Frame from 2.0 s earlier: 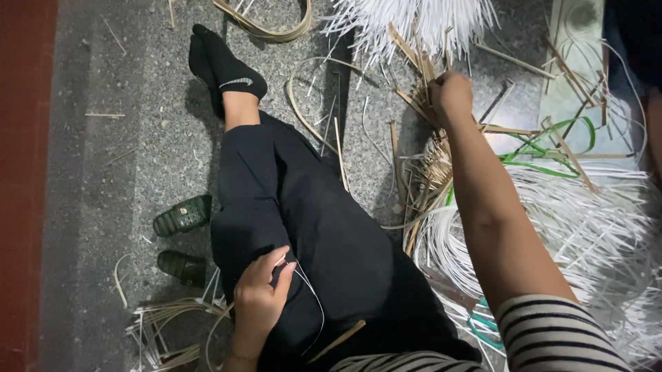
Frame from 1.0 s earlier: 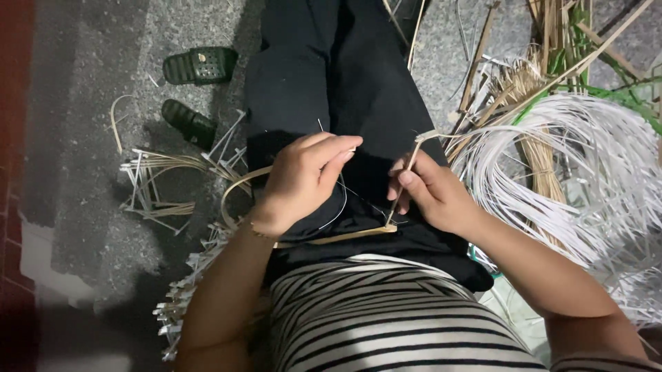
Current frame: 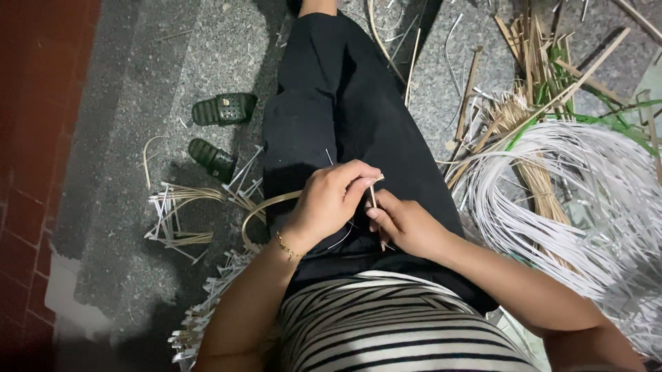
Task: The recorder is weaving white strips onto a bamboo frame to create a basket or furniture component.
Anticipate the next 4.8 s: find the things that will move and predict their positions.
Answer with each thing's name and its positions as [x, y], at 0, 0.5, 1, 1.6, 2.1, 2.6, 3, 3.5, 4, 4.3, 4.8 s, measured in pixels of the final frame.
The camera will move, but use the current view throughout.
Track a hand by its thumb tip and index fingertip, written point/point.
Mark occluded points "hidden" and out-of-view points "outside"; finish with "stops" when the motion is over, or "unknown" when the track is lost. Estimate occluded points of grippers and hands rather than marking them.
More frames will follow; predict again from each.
long curved bamboo strip: [248, 216] [257, 212] [278, 194] [278, 206] [258, 213] [262, 215] [256, 216] [251, 222] stops
short bamboo stick: [376, 212] [375, 206] [387, 213] [402, 221] [383, 221] [384, 221] [381, 220] stops
long white weaving strip: hidden hidden hidden [403, 117] [416, 165] [401, 164] [381, 152] [363, 93] [365, 93] [365, 94] [355, 99]
short thin white strip: [350, 227] [355, 228] [372, 218] [361, 156] [357, 224] [361, 227] [357, 224] [353, 226] stops
left hand: [370, 178]/[375, 173] [380, 187]/[383, 175] [384, 173]/[383, 169] [402, 186]/[404, 179] [383, 185]/[379, 181] [380, 178]/[376, 174] [376, 178]/[379, 172] [374, 187]/[378, 175] [372, 184]/[379, 174] [372, 186]/[379, 175] [377, 186]/[375, 168]
right hand: [371, 213]/[372, 213] [372, 210]/[367, 205] [513, 175]/[515, 177] [444, 181]/[438, 178] outside/[654, 100] outside [415, 182]/[415, 172] [398, 197]/[394, 189] [395, 201]/[386, 193] [401, 201]/[384, 192] [393, 144]/[385, 146]

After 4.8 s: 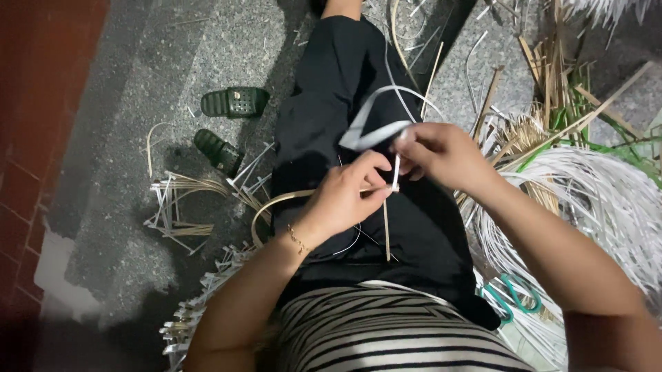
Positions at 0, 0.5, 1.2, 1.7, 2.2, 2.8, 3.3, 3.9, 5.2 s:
long curved bamboo strip: [257, 217] [257, 219] [262, 220] [260, 227] [270, 223] [256, 229] [258, 235] [267, 253] [265, 231]
long white weaving strip: [372, 103] [371, 83] [393, 89] [376, 84] [405, 99] [446, 114] [388, 182] [420, 111] [390, 92]
short thin white strip: [360, 229] [359, 232] [356, 244] [350, 248] [363, 225] [356, 231] [347, 179] [360, 225] [365, 229]
left hand: [388, 191]/[387, 172] [383, 192]/[389, 184] [398, 192]/[386, 189] [386, 205]/[380, 191] [382, 189]/[384, 185] [375, 199]/[386, 187] [382, 211]/[383, 209] [368, 192]/[374, 185] [374, 200]/[376, 194]
right hand: [405, 151]/[396, 152] [391, 217]/[389, 208] [389, 188]/[391, 175] [378, 181]/[385, 181] [401, 222]/[405, 218] [386, 208]/[383, 206] [386, 166]/[399, 168] [371, 213]/[363, 204] [364, 159]/[374, 169]

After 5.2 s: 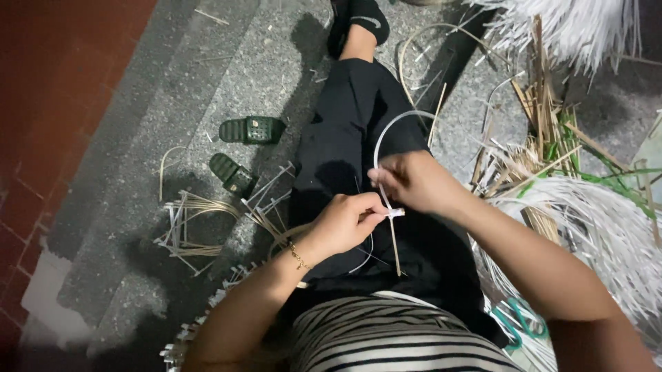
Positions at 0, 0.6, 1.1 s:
long curved bamboo strip: [275, 243] [277, 225] [284, 233]
long white weaving strip: [398, 117] [407, 251] [436, 183]
left hand: [381, 216]/[383, 211] [377, 202]/[376, 196] [382, 212]/[373, 201]
right hand: [373, 177]/[382, 188] [390, 232]/[405, 232] [483, 176]/[477, 169]

